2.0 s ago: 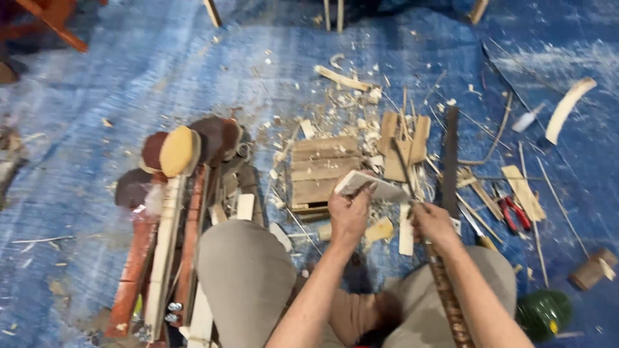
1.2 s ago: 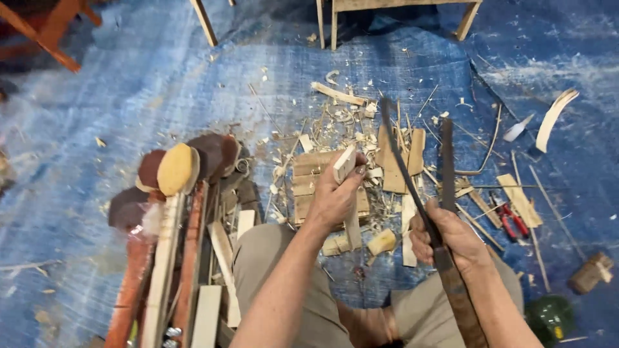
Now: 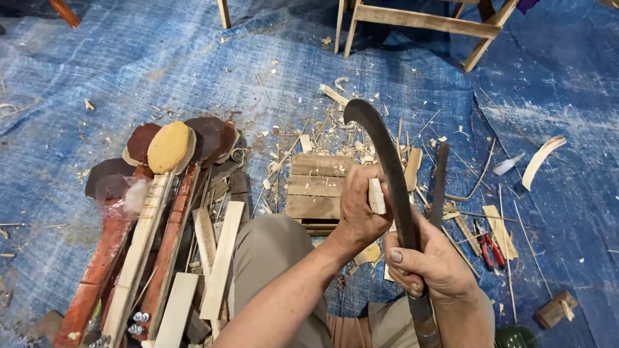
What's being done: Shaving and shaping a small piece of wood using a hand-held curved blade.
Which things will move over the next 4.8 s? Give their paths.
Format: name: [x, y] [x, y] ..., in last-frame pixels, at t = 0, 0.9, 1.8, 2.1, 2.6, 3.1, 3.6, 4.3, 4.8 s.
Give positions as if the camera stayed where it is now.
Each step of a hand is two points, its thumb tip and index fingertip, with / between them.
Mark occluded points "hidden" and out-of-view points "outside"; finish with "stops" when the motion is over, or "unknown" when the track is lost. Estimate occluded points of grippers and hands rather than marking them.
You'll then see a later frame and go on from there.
pale flat wooden slat: [376, 196] [370, 195] [357, 192] [373, 183] [441, 177] [429, 180] [387, 202] [377, 209] [391, 202]
curved billhook blade with long wooden handle: [413, 263] [401, 270] [438, 265] [411, 273] [457, 255] [428, 262] [432, 269] [442, 264] [401, 282]
left hand: [390, 185]/[384, 175] [390, 180]/[376, 169] [341, 140]/[346, 141] [278, 133]/[301, 129] [356, 169]/[358, 157] [347, 188]/[361, 204] [322, 209]/[339, 209] [319, 215]/[335, 211] [322, 234]/[325, 223]
right hand: [389, 255]/[381, 188] [382, 252]/[371, 199] [422, 235]/[420, 197] [404, 235]/[394, 235] [456, 204]/[455, 201] [415, 217]/[416, 185] [414, 226]/[423, 195] [435, 220]/[438, 194] [381, 238]/[377, 213]

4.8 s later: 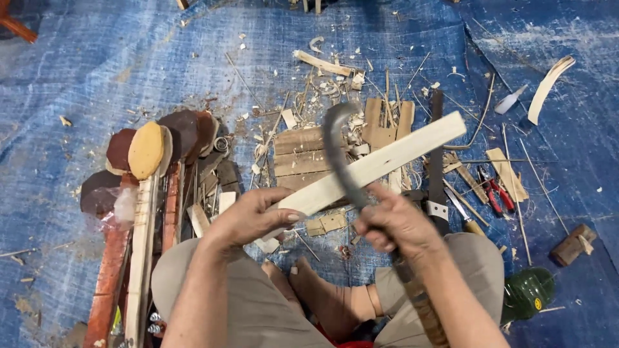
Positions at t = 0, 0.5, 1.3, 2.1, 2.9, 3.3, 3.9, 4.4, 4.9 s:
pale flat wooden slat: [368, 170] [319, 165] [340, 159] [332, 163] [346, 147] [378, 170] [358, 175] [341, 179] [333, 177]
curved billhook blade with long wooden handle: [391, 249] [437, 230] [374, 249] [417, 235] [421, 248] [390, 256] [367, 268] [389, 248] [363, 263]
left hand: [299, 218]/[303, 204] [264, 204]/[266, 187] [271, 192]/[278, 181] [264, 197]/[269, 184] [303, 192]/[310, 180] [327, 268]/[330, 217] [302, 228]/[300, 227] [289, 225]/[296, 207] [283, 224]/[287, 212]
right hand: [364, 209]/[358, 183] [424, 176]/[425, 156] [341, 209]/[337, 196] [396, 191]/[398, 172] [405, 204]/[398, 189] [362, 209]/[354, 178] [332, 237]/[339, 200] [358, 202]/[363, 179] [329, 228]/[329, 206]

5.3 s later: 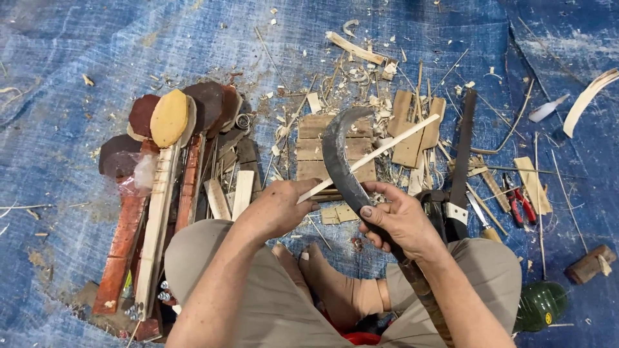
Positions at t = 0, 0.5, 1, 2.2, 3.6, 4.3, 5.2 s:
pale flat wooden slat: [366, 159] [362, 154] [351, 165] [306, 92] [322, 122] [353, 157] [354, 136]
curved billhook blade with long wooden handle: [395, 246] [387, 249] [385, 246] [434, 220] hidden [448, 201] [416, 225]
left hand: [309, 205]/[318, 191] [309, 204]/[314, 186] [297, 203]/[306, 182] [287, 141]/[307, 155] [346, 127]/[334, 109] [374, 145]/[368, 130] [344, 120]/[342, 104]
right hand: [364, 207]/[365, 187] [356, 208]/[353, 200] [351, 213]/[349, 207] [415, 167]/[415, 166] unknown

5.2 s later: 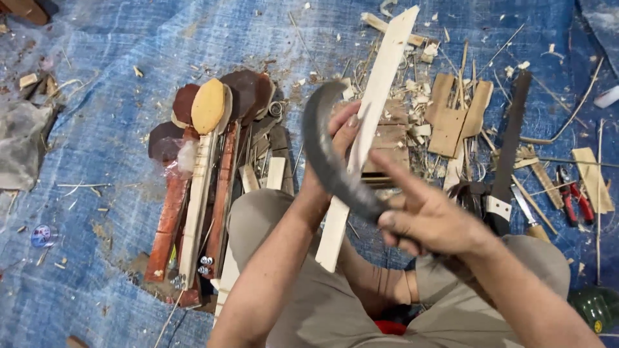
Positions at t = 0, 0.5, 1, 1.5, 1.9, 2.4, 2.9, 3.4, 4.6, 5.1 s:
pale flat wooden slat: [367, 135] [373, 155] [377, 162] [378, 158] [380, 167] [373, 175] [371, 174] [367, 183] [365, 180] [399, 146]
curved billhook blade with long wooden handle: [426, 237] [433, 234] [433, 235] [428, 239] [435, 239] [466, 204] [456, 212] [473, 209] [516, 200] [529, 214]
left hand: [354, 118]/[354, 100] [361, 138]/[363, 121] [366, 149]/[368, 127] [367, 139]/[374, 123] [372, 153]/[380, 135] [372, 157]/[379, 143] [368, 156]/[372, 147] [371, 160]/[374, 147] [366, 172]/[369, 142] [400, 164]/[393, 146]
right hand: [381, 214]/[373, 148] [389, 201]/[392, 131] [394, 214]/[388, 151] [392, 220]/[383, 161] [397, 221]/[389, 158] [434, 171]/[432, 132] [421, 179]/[426, 123] [439, 165]/[448, 116] [508, 129]/[509, 104] [501, 149]/[515, 82]

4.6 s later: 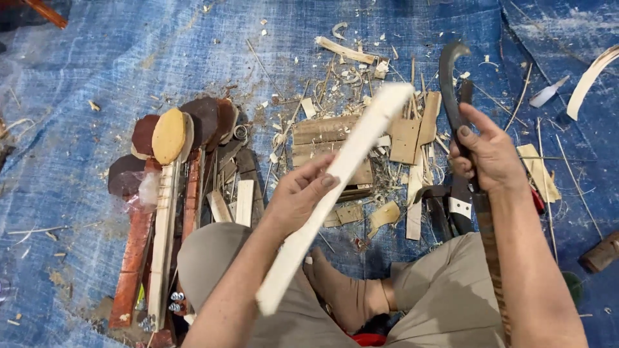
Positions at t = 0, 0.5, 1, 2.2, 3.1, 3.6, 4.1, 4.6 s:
pale flat wooden slat: [336, 189] [365, 153] [370, 159] [379, 162] [385, 169] [393, 160] [404, 133] [390, 146]
curved billhook blade with long wooden handle: [479, 193] [484, 204] [611, 182] [446, 242] [434, 255] [466, 241] [529, 175] [484, 239]
left hand: [335, 181]/[336, 152] [368, 170]/[360, 154] [380, 172]/[373, 158] [382, 173]/[381, 153] [390, 179]/[387, 143] [396, 158]/[386, 129] [398, 123]/[395, 93] [386, 139]/[382, 113]
right hand: [462, 128]/[461, 105] [451, 147]/[456, 85] [602, 61]/[601, 72] [418, 178]/[415, 146] [401, 197]/[399, 164] [437, 175]/[434, 157] [478, 137]/[483, 113] [466, 173]/[464, 142]

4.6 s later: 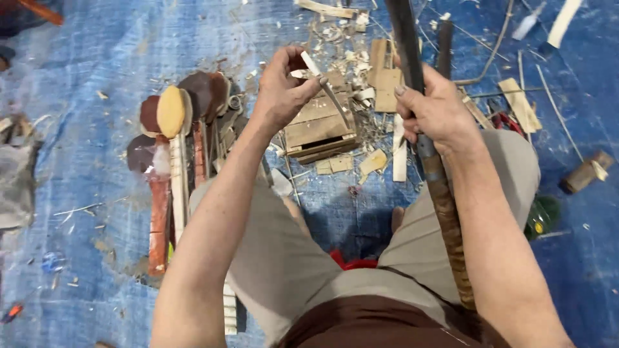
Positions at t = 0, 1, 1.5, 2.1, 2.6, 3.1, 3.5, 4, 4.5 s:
curved billhook blade with long wooden handle: [427, 155] [374, 140] [360, 144] [355, 142] [359, 134] [357, 141] [359, 141] [358, 142] [362, 139]
left hand: [319, 82]/[307, 56] [334, 97]/[318, 75] [321, 100]/[311, 89] [316, 98]/[307, 90] stops
right hand: [397, 94]/[392, 63] [357, 124]/[352, 122] [345, 127]/[349, 121] [343, 129]/[340, 124] [348, 121]/[343, 118] [345, 130]/[338, 128] [346, 132]/[341, 128] [342, 131]/[337, 131] [347, 127]/[342, 124]

